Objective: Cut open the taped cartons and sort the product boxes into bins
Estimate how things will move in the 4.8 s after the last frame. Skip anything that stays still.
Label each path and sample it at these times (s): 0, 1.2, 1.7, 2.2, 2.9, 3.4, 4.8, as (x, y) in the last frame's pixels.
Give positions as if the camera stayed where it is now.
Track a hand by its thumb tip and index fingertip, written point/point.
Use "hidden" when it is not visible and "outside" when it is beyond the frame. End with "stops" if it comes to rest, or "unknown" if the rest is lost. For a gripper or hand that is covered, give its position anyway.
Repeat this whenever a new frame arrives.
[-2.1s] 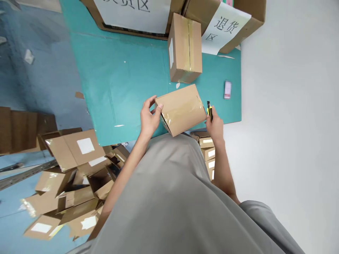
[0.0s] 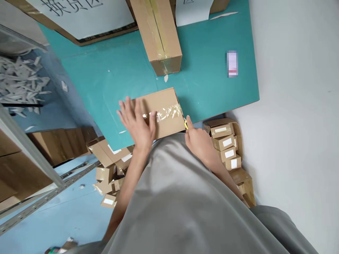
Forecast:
brown cardboard carton: (158, 115) (170, 116) (163, 120) (163, 119) (164, 117) (171, 115) (165, 109)
yellow and black utility knife: (186, 124) (198, 109) (170, 121) (152, 128) (147, 129) hidden (204, 103)
right hand: (189, 134)/(188, 117) (195, 111)/(197, 114) (168, 123)/(166, 116) (150, 131)/(151, 124) (149, 127)/(150, 125) unknown

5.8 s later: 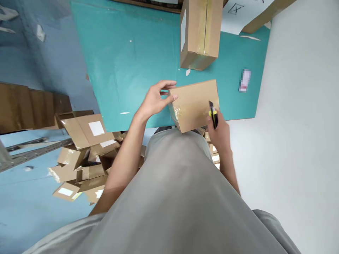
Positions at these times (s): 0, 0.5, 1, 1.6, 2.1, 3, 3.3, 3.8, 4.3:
brown cardboard carton: (195, 105) (195, 103) (194, 105) (194, 105) (196, 107) (197, 108) (200, 107) (181, 110) (175, 111)
yellow and black utility knife: (213, 114) (184, 119) (182, 120) (225, 115) (218, 121) (213, 123) (213, 128) (215, 105) (213, 103)
left hand: (178, 97)/(176, 84) (175, 98)/(178, 86) (177, 98)/(179, 86) (180, 100)/(173, 83) (216, 113)/(217, 99) (216, 114)/(216, 102) (214, 114)/(213, 98) (169, 103)/(158, 99) (152, 99)/(148, 109)
right hand: (208, 116)/(209, 109) (181, 123)/(180, 109) (181, 125)/(178, 112) (222, 118)/(227, 106) (220, 123)/(220, 113) (216, 129)/(216, 116) (222, 134)/(219, 122) (215, 106)/(218, 102) (212, 104)/(204, 100)

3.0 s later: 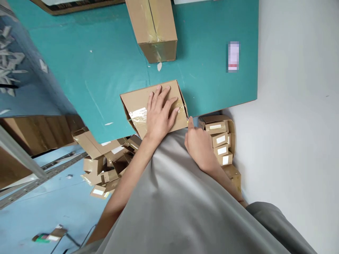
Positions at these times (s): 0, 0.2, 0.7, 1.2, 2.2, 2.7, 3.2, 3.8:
brown cardboard carton: (155, 109) (154, 109) (146, 113) (141, 115) (175, 108) (172, 103) (150, 102) (146, 101)
yellow and black utility knife: (189, 121) (189, 126) (200, 95) (190, 95) hidden hidden (185, 103) (185, 103)
left hand: (182, 111)/(180, 97) (177, 112)/(171, 94) (123, 111)/(116, 108) (102, 111)/(109, 121) (123, 115)/(134, 105) (127, 109)/(137, 111) (114, 109)/(118, 111) (117, 105)/(119, 105)
right hand: (187, 129)/(188, 112) (193, 134)/(191, 118) (199, 97)/(203, 92) (184, 98)/(180, 94) (194, 104)/(194, 97) (207, 97)/(205, 92) (178, 88)/(178, 93) (169, 96)/(174, 85)

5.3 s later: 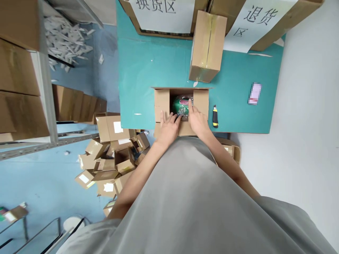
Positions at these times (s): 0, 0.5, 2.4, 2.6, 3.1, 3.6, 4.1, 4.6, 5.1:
green and pink product box: (183, 106) (183, 106) (185, 107) (186, 106) (184, 101) (177, 94) (170, 80) (163, 73) (143, 84)
left hand: (175, 125)/(181, 116) (168, 119)/(168, 109) (170, 103)/(170, 100) (171, 103)/(171, 101) (175, 100)/(176, 97) (170, 82)/(163, 78) (157, 56)/(153, 53) (152, 35)/(150, 35) (93, 19)/(133, 46)
right hand: (192, 114)/(188, 100) (198, 111)/(204, 95) (188, 114)/(187, 104) (188, 114)/(188, 104) (188, 111)/(189, 101) (183, 106)/(187, 97) (188, 105)/(191, 97) (173, 109)/(184, 90) (170, 109)/(173, 100)

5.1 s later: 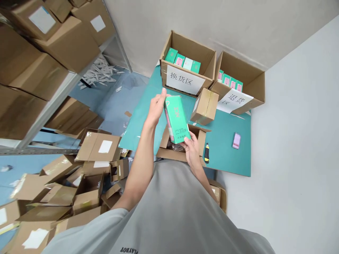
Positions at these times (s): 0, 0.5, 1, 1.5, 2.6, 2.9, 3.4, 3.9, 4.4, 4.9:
green and pink product box: (177, 119) (168, 120) (176, 121) (180, 127) (191, 126) (190, 127) (191, 125) (200, 122) (197, 122) (201, 125)
left hand: (165, 88)/(172, 99) (161, 99)/(166, 105) (174, 100)/(171, 104) (172, 104)/(173, 110) (184, 107)/(184, 109) (188, 112)/(185, 111) (192, 112)/(183, 108) (198, 133)/(191, 126) (197, 139)/(191, 130) (198, 140)/(192, 133)
right hand: (184, 137)/(185, 132) (179, 138)/(176, 135) (174, 143)/(182, 133) (190, 143)/(184, 140) (195, 141)/(197, 134) (200, 140)/(195, 138) (190, 144)/(197, 134) (203, 136)/(202, 133) (204, 137)/(198, 134) (197, 131)/(205, 126)

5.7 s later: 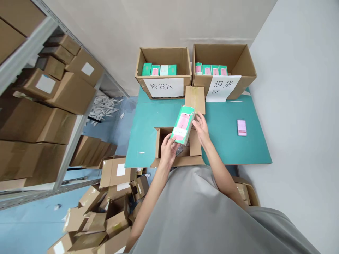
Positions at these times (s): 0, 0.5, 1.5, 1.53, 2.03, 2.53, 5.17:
green and pink product box: (183, 125) (182, 127) (185, 101) (187, 100) (217, 80) (234, 59) hidden
left hand: (175, 136)/(173, 134) (173, 137)/(174, 136) (182, 110)/(175, 110) (183, 109)/(176, 110) (213, 90)/(210, 85) (237, 69)/(236, 62) unknown
right hand: (193, 120)/(195, 111) (188, 112)/(189, 110) (188, 111)/(189, 103) (189, 110)/(189, 103) (220, 85)/(220, 83) (238, 66)/(238, 60) unknown

